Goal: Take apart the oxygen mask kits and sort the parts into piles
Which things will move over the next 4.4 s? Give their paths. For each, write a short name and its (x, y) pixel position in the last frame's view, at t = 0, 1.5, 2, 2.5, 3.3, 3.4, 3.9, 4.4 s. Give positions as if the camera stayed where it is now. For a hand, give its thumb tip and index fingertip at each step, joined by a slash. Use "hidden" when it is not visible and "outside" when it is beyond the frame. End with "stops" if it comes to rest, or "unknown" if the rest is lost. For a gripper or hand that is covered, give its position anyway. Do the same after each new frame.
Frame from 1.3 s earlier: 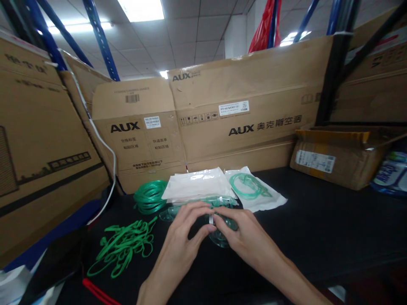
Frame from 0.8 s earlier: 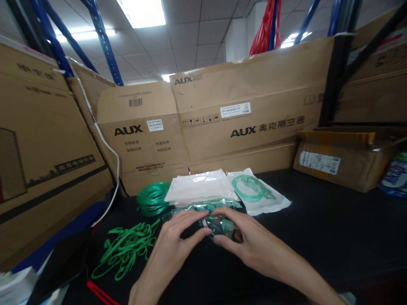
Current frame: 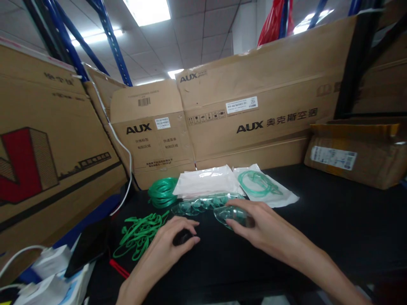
clear green oxygen mask: (231, 216) (243, 199) hidden hidden hidden hidden hidden hidden
clear green oxygen mask: hidden (231, 202) (236, 203) (237, 205) (241, 193) (238, 194) stops
metal nose clip: hidden (229, 198) (229, 201) (229, 201) (233, 189) (230, 190) (229, 190) (234, 189)
left hand: (196, 238)/(195, 236) (231, 205)/(232, 195) (231, 205)/(231, 196) (229, 200)/(232, 197) (226, 196)/(227, 188) (225, 189)/(228, 190) (229, 191)/(233, 193) (232, 191)/(231, 191)
right hand: (229, 221)/(223, 204) (244, 198)/(239, 188) (241, 205)/(236, 196) (234, 209)/(228, 200) (238, 197)/(235, 188) (237, 199)/(234, 189) (232, 195)/(226, 189) (235, 192)/(228, 189)

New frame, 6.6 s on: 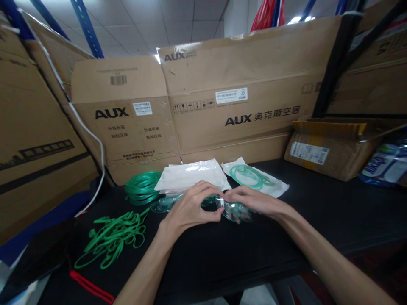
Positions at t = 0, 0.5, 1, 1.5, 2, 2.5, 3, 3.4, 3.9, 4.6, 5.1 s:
clear green oxygen mask: (235, 210) (238, 214) (238, 218) (238, 220) (233, 222) (238, 211) (225, 189) (221, 196) (224, 193) hidden hidden
metal nose clip: (221, 202) (225, 207) (226, 211) (225, 210) (193, 213) (167, 243) (165, 246) stops
white and clear packaging pouch: (256, 179) (256, 179) (256, 179) (256, 179) (256, 179) (256, 179) (256, 179) (256, 179) (256, 179) (267, 178) (276, 178)
coil of green tubing: (246, 176) (246, 176) (246, 176) (246, 176) (246, 176) (246, 176) (246, 176) (246, 176) (246, 176) (254, 173) (260, 171)
clear green oxygen mask: (252, 174) (252, 174) (252, 174) (252, 174) (252, 174) (252, 174) (252, 174) (252, 174) (252, 174) (262, 169) (270, 164)
green elastic strap: (266, 180) (266, 180) (266, 180) (266, 180) (266, 180) hidden hidden hidden hidden hidden (288, 177)
left hand: (220, 208)/(225, 198) (222, 213)/(227, 201) (223, 219)/(225, 206) (220, 220)/(225, 208) (188, 221)/(193, 211) (170, 247)/(180, 228) (208, 194)/(211, 189) (205, 195)/(210, 189) (205, 195)/(213, 189) (204, 191)/(211, 188) (222, 173)/(224, 179)
right hand: (225, 199)/(228, 210) (223, 201)/(227, 219) (223, 202)/(228, 225) (221, 206)/(225, 227) (220, 209)/(226, 229) (225, 194)/(225, 212) (219, 187)/(217, 187) (217, 194)/(213, 191) (229, 184)/(225, 179) unknown

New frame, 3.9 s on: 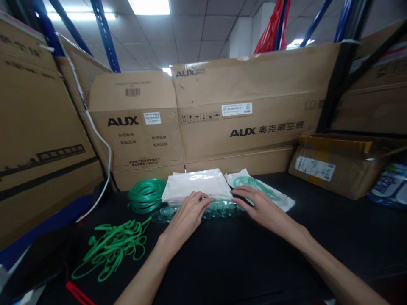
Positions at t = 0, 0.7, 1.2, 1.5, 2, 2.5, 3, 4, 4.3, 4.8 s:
white and clear packaging pouch: (262, 189) (274, 191) (282, 193) (264, 204) (224, 184) (221, 179) (225, 179) (199, 183) stops
coil of green tubing: (250, 186) (259, 185) (266, 185) (247, 189) (214, 177) (217, 175) (233, 185) (290, 167) (271, 217) (239, 266)
clear green oxygen mask: (256, 184) (267, 181) (277, 179) (258, 179) (223, 170) (228, 171) (241, 176) (309, 156) (275, 199) (237, 239)
green elastic strap: hidden hidden (296, 193) (281, 197) (240, 181) (240, 181) (253, 180) (334, 162) (305, 202) (250, 229)
left hand: (209, 206)/(217, 201) (209, 203)/(216, 199) (227, 185)/(230, 191) (228, 180)/(232, 189) (198, 171)/(200, 178) (200, 173)/(204, 177) (202, 173)/(205, 177) (194, 178)/(191, 177) (208, 189)/(196, 181) (224, 194)/(216, 188)

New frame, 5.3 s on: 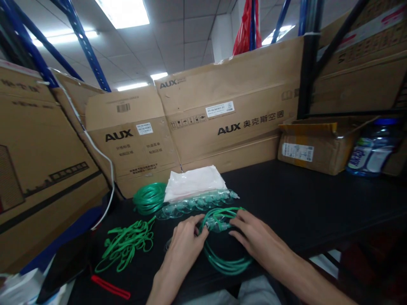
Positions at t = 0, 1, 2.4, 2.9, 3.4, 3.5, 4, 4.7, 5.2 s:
coil of green tubing: (228, 241) (228, 249) (246, 245) (262, 227) (242, 215) (241, 214) (238, 217) (236, 220) (229, 219)
clear green oxygen mask: (217, 223) (220, 225) (205, 229) (219, 225) (208, 224) stops
green elastic strap: (228, 213) (223, 216) (209, 239) (210, 230) (212, 222) stops
left hand: (206, 228)/(206, 216) (227, 232)/(227, 227) (208, 215)/(210, 221) (225, 218)/(227, 223) (228, 200)/(228, 191) (228, 198)/(232, 199) (225, 200)/(227, 201) (219, 219)/(221, 219) (210, 216)/(211, 218)
right hand: (234, 229)/(229, 228) (234, 227)/(226, 231) (276, 250)/(262, 252) (270, 208)/(264, 219) (250, 200)/(237, 207) (247, 197)/(232, 195) (243, 201)/(235, 184) (239, 199)/(242, 207) (242, 203)/(239, 203)

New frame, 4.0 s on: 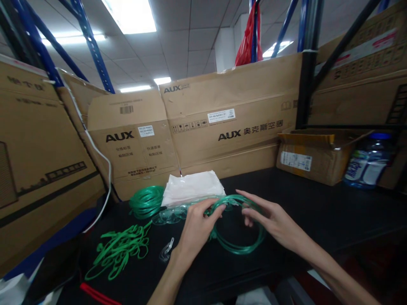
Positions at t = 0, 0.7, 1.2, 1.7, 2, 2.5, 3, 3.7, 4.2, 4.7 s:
coil of green tubing: (237, 225) (235, 227) (228, 226) (210, 221) (156, 195) (145, 197) stops
clear green oxygen mask: (213, 233) (213, 233) (213, 233) (213, 233) (213, 233) (213, 233) (197, 236) (206, 234) (209, 234) (208, 240)
green elastic strap: (214, 233) (214, 233) (214, 233) (214, 233) (214, 233) (214, 233) (206, 232) (213, 241) (220, 246) (220, 235)
left hand: (224, 206)/(226, 207) (217, 226)/(219, 226) (209, 223)/(209, 224) (192, 211)/(191, 219) (147, 188)/(146, 196) (128, 188)/(123, 194) (201, 238)/(204, 224) (201, 219)/(204, 237) (202, 221)/(205, 230) (200, 223)/(201, 237)
right hand: (242, 209)/(235, 191) (239, 207)/(242, 215) (241, 210)/(238, 210) (214, 211)/(219, 213) (168, 190)/(170, 192) (153, 176)/(152, 177) (217, 232)/(201, 222) (213, 241)/(206, 222) (213, 232)/(207, 217) (220, 210)/(218, 212)

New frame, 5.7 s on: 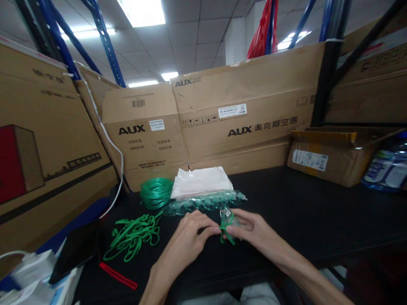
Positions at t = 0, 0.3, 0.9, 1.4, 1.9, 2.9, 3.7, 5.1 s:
clear green oxygen mask: (229, 221) (238, 213) (232, 218) (242, 213) (267, 193) (235, 224) (226, 227) (234, 226)
green elastic strap: (226, 233) (219, 232) (224, 234) (222, 216) (179, 203) (158, 218) stops
left hand: (220, 228)/(223, 235) (205, 218)/(208, 223) (224, 221)/(229, 226) (220, 219)/(223, 228) (180, 199)/(181, 200) (227, 218)/(233, 227) (219, 222)/(218, 222) (228, 220)/(230, 224)
right hand: (226, 228)/(220, 216) (236, 217)/(227, 206) (229, 229)/(222, 206) (241, 220)/(234, 202) (264, 198)/(259, 187) (237, 230)/(229, 211) (223, 224)/(217, 217) (232, 221)/(224, 217)

